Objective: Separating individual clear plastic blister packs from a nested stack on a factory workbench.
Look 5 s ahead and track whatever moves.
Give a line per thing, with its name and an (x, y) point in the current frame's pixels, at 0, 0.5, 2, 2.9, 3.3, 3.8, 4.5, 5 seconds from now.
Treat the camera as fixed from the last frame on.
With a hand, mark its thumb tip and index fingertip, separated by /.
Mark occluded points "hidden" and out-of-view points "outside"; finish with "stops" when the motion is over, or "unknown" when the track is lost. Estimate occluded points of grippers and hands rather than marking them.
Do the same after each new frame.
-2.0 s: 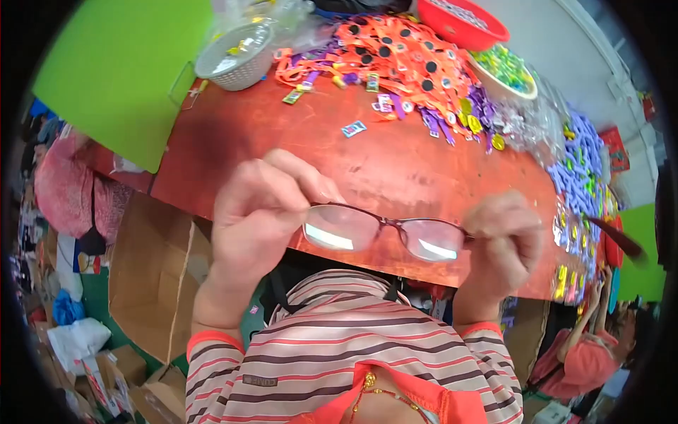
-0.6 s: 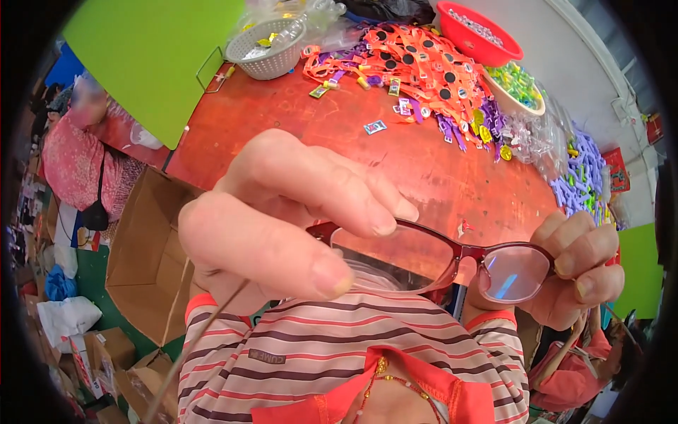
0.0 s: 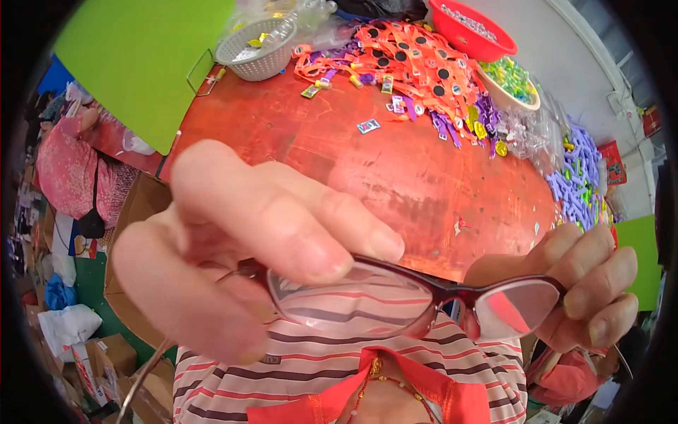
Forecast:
stack of clear blister packs: hidden hidden (304, 20) (373, 125) (381, 132) stops
left hand: (263, 314)/(240, 351) (287, 149)/(253, 123) (271, 43)/(269, 29) (353, 133)/(353, 115) (448, 194)/(453, 183) (474, 196)/(476, 200) (465, 206)/(465, 209) (452, 180)/(454, 180)
right hand: (572, 357)/(583, 349) (592, 336)/(595, 328) (339, 10)/(343, 18) (403, 185)/(405, 169) (466, 203)/(458, 191) (489, 210)/(479, 203) (468, 217)/(462, 216) (502, 232)/(497, 231)

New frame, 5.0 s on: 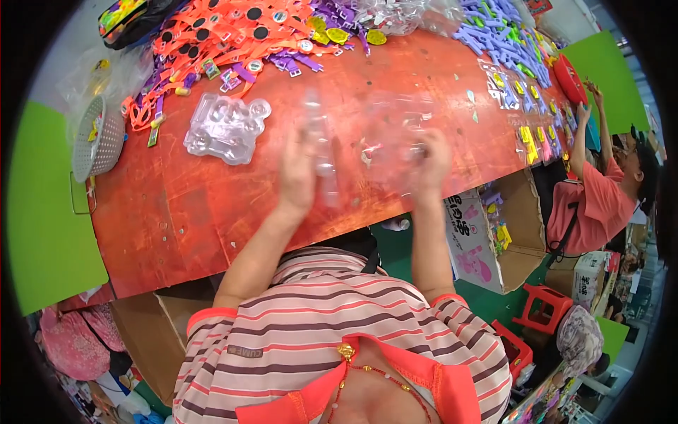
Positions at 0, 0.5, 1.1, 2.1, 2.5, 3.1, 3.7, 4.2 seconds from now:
clear blister pack: (398, 143) (343, 93) stops
clear blister pack: hidden hidden (384, 154) (460, 57) (460, 57) (461, 58) (466, 61) (462, 64)
clear blister pack: hidden hidden (329, 168) (408, 92) (428, 112) (413, 75) (430, 56) hidden
left hand: (311, 131)/(319, 125) (329, 137)/(330, 129) (304, 135)/(316, 124) (403, 105)/(403, 100) (405, 101)/(421, 102) (423, 119)/(425, 91) (422, 82)/(428, 64) (368, 19)/(376, 8)
right hand: (422, 136)/(415, 138) (347, 148)/(342, 146) (417, 131)/(411, 133) (412, 110)/(411, 96) (439, 150)/(442, 122) (446, 76)/(448, 61) (459, 69)/(460, 58) (378, 24)/(381, 10)

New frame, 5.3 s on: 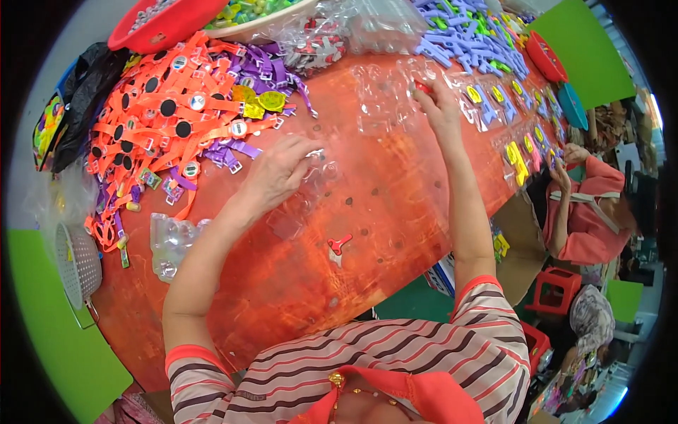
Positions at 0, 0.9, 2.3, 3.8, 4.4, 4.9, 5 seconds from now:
clear blister pack: (303, 193) (303, 193) (303, 193) (402, 212) (450, 160) (458, 157) (458, 157)
yellow plastic toy badge: hidden hidden hidden hidden (416, 263) (443, 207) (464, 189)
left hand: (308, 161)/(320, 146) (264, 162)/(263, 138) (238, 106)/(238, 104) (365, 216)/(362, 232) (417, 260)/(427, 246) (435, 206)/(429, 178) (447, 201)/(442, 167)
right hand: (415, 91)/(418, 86) (345, 173)/(331, 155) (447, 105)/(446, 99) (448, 205)/(466, 182) (455, 168)/(461, 150) (443, 204)/(443, 197) (468, 187)/(464, 184)

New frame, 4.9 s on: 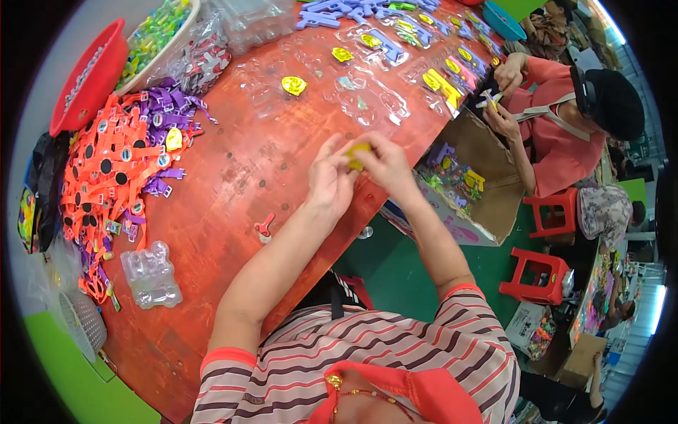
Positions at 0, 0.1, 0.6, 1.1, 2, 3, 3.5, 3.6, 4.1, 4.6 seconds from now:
stack of clear blister packs: (150, 276) (150, 276) (150, 276) (150, 276) (140, 274) (194, 276) (178, 289) (154, 290) (132, 316) (132, 316)
yellow plastic toy badge: (358, 155) (380, 129) (388, 99) stops
left hand: (348, 156)/(341, 134) (359, 147)/(348, 117) (364, 155)/(366, 129) (291, 186)/(285, 157) (156, 303)/(136, 303) (191, 289)/(187, 273) (160, 300)/(161, 285) (138, 307)/(139, 294) (234, 293)/(224, 263) (229, 299)/(224, 271)
right hand: (355, 152)/(356, 145) (384, 126)/(380, 125) (395, 95)/(386, 82) (302, 122)/(290, 108) (170, 293)/(162, 284) (207, 305)/(215, 303) (288, 237)/(272, 240) (302, 216)/(290, 221) (233, 279)/(239, 285) (233, 287)/(235, 293)

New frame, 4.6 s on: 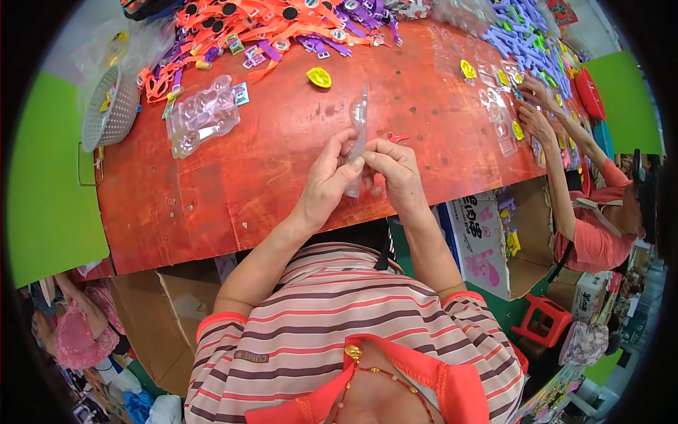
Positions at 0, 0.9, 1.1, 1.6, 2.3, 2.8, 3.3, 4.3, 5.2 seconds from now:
clear blister pack: hidden (246, 162) (232, 158) stops
clear blister pack: hidden hidden hidden hidden hidden hidden hidden (547, 157) (394, 97)
clear blister pack: hidden hidden hidden hidden hidden hidden hidden (310, 132) (340, 151)
left hand: (356, 159)/(361, 137) (204, 171)/(206, 155) (205, 162)/(196, 142) (340, 176)/(346, 144) (340, 188)/(334, 156) (352, 183)/(357, 151) (363, 162)/(364, 138) (281, 125)/(283, 118) (344, 112)/(363, 78)
right hand: (369, 151)/(358, 161) (447, 163)/(441, 159) (396, 162)/(388, 163) (361, 162)/(344, 163) (352, 185)/(349, 187) (362, 180)/(360, 179) (378, 167)/(375, 167) (528, 185)/(531, 180) (426, 111)/(424, 97)

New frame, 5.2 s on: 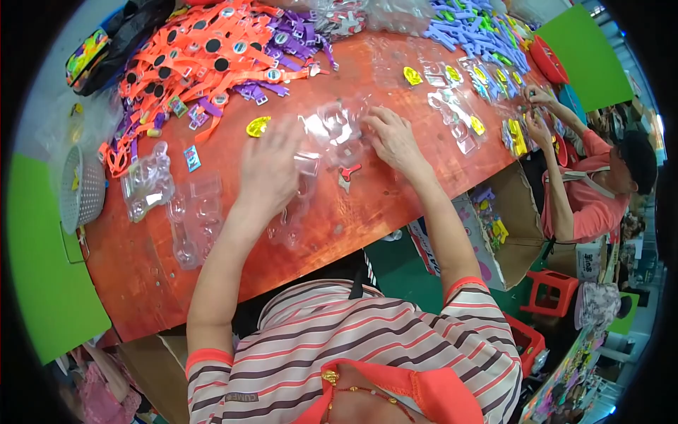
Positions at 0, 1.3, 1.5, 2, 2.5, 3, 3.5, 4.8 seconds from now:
clear blister pack: (339, 129) (416, 129) stops
clear blister pack: (293, 199) (297, 204) (289, 198) (309, 189) (318, 187) (284, 172) (299, 229) (333, 112)
left hand: (290, 159)/(301, 121) (307, 242)/(307, 216) (306, 260)/(298, 222) (321, 246)/(315, 211) (286, 212)/(284, 189) (258, 187)/(282, 167) (291, 187)/(309, 189) (329, 74)/(334, 61)
right hand: (375, 134)/(370, 120) (265, 139)/(259, 131) (311, 129)/(305, 117) (397, 149)/(408, 124) (343, 168)/(349, 129) (291, 215)/(295, 209) (306, 208)/(301, 184) (328, 134)/(333, 108)

